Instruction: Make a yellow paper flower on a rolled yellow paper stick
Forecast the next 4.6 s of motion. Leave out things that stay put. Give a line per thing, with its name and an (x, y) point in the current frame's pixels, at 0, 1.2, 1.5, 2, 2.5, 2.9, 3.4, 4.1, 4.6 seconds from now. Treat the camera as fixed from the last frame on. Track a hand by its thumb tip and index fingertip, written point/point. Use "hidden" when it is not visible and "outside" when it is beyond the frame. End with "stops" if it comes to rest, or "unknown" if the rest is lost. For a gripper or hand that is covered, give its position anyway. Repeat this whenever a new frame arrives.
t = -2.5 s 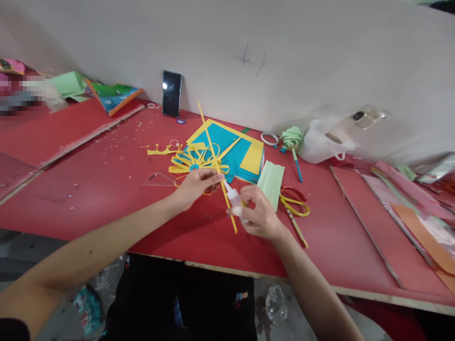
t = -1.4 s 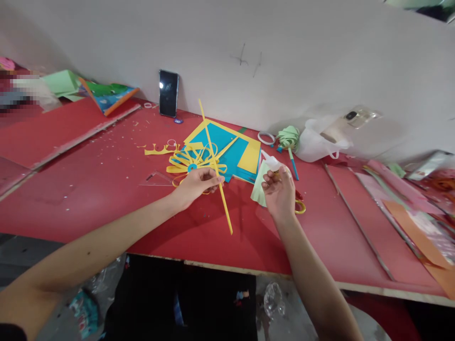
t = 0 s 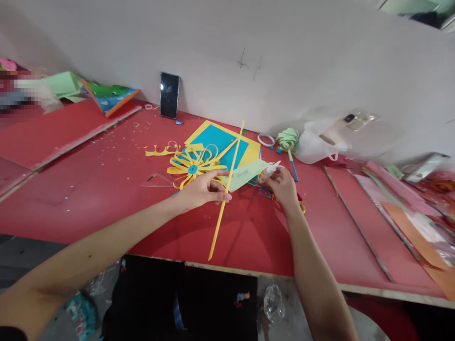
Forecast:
rolled yellow paper stick: (227, 191) (221, 197) (222, 210) (227, 207) (234, 221) (241, 231) (241, 222) (238, 217) (239, 199)
yellow looped paper flower with blue centre: (193, 170) (193, 170) (193, 170) (193, 170) (196, 170) (195, 171) (197, 162) (206, 160) (207, 154)
left hand: (231, 198)/(230, 176) (230, 188)/(230, 197) (219, 167)/(223, 179) (222, 169)/(223, 184) (192, 172)/(190, 167) (187, 171)/(191, 166) (192, 156)/(193, 152) (190, 142)/(195, 139) (187, 156)/(197, 156)
right hand: (263, 176)/(271, 167) (223, 213)/(218, 221) (224, 221)/(220, 230) (229, 218)/(229, 228) (238, 231)/(233, 230) (244, 239)/(238, 234) (246, 233)/(240, 227) (243, 231)/(239, 224) (247, 227)/(240, 221)

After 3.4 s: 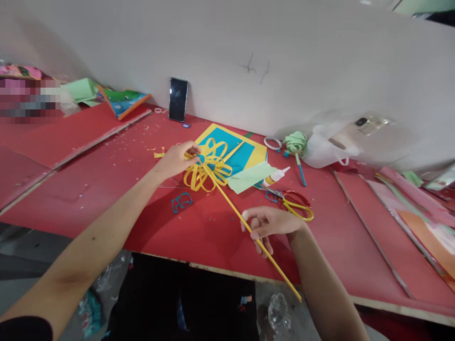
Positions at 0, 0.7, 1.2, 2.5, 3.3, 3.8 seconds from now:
rolled yellow paper stick: (247, 225) (243, 220) (245, 202) (235, 218) (231, 223) (226, 226)
yellow looped paper flower with blue centre: (204, 164) (213, 162) (213, 156) (208, 154) (216, 169) (220, 177)
left hand: (199, 158)/(200, 154) (198, 144)/(202, 142) (194, 158)/(204, 158) (200, 141)/(201, 145) (201, 153)/(203, 142) (206, 157)/(209, 144)
right hand: (251, 237)/(245, 230) (248, 234)/(244, 227) (253, 231)/(245, 224) (242, 242)/(238, 235) (242, 256)/(236, 248) (238, 265)/(230, 257)

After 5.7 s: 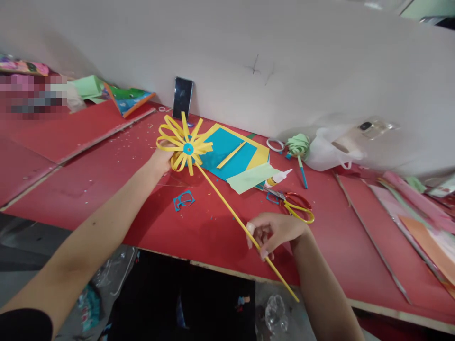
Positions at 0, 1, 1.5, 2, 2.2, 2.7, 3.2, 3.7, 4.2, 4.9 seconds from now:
rolled yellow paper stick: (240, 224) (235, 194) (235, 199) (235, 199) (238, 203) (240, 211) (230, 200) (223, 192) (205, 223) (186, 233)
scissors with red and yellow handles: (288, 202) (288, 202) (288, 202) (288, 202) (288, 202) (288, 202) (288, 202) (288, 203) (291, 215) (300, 253)
right hand: (264, 259)/(250, 248) (233, 209)/(230, 205) (232, 212)/(230, 209) (234, 216)/(230, 211) (236, 215)/(233, 212) (247, 221)/(238, 216) (269, 203)/(263, 201) (304, 212)/(297, 203) unknown

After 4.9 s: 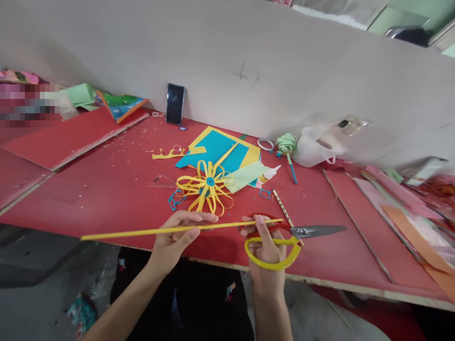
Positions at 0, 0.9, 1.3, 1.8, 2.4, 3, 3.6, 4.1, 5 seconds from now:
rolled yellow paper stick: (183, 228) (167, 205) (168, 208) (166, 205) (196, 215) (190, 222) (191, 211) (182, 213) (205, 223)
scissors with red and yellow handles: (288, 239) (252, 284) (251, 279) (259, 273) (261, 289) (260, 280) (262, 276) (274, 266) (280, 291)
left hand: (198, 230)/(202, 226) (167, 199)/(171, 200) (174, 203)/(178, 203) (180, 199)/(183, 206) (198, 220)/(203, 220) (196, 227)/(209, 217) (187, 218)/(198, 212) (160, 189)/(160, 192) (217, 238)/(223, 239)
right hand: (257, 216)/(255, 217) (239, 308)/(224, 284) (238, 274)/(227, 285) (250, 265)/(238, 286) (251, 305)/(235, 293) (241, 284)/(240, 284) (252, 275)/(241, 292) (251, 286)/(234, 259) (231, 270)/(233, 262)

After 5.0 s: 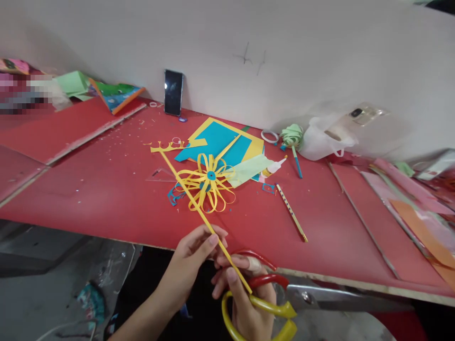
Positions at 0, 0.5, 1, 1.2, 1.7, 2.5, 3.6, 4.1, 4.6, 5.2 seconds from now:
rolled yellow paper stick: (205, 220) (204, 209) (198, 168) (198, 169) (202, 162) (201, 156) (205, 142) (205, 145) (204, 142) (197, 139)
scissors with red and yellow handles: (286, 296) (280, 285) (233, 292) (241, 283) (220, 287) (220, 287) hidden (220, 289) stops
left hand: (218, 235)/(224, 235) (221, 231)/(227, 226) (208, 190)/(214, 181) (208, 185)/(212, 175) (213, 185)/(215, 171) (214, 185)/(215, 169) (214, 192)/(221, 173) (215, 194)/(221, 173) (214, 193)/(220, 172) (212, 190)/(216, 173)
right hand: (232, 268)/(235, 260) (230, 263)/(231, 254) (216, 295)/(209, 291) (217, 289)/(216, 283) (216, 312)/(200, 309) (219, 308)/(200, 316) unknown

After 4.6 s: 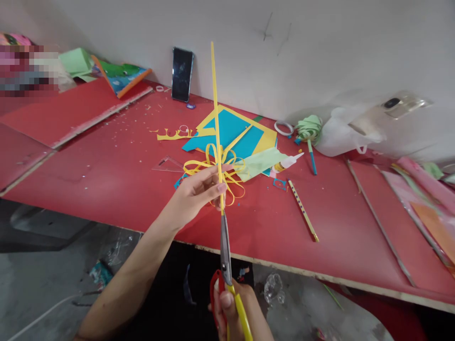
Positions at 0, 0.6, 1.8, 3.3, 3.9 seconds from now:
rolled yellow paper stick: (218, 130) (211, 125) (198, 147) (197, 139) (197, 140)
left hand: (226, 187)/(233, 165) (225, 184)/(229, 165) (217, 174)/(216, 173) (219, 180)/(218, 176) (218, 181)/(218, 176)
right hand: (221, 287)/(215, 313) (222, 323)/(215, 311) (235, 336)/(213, 303) unknown

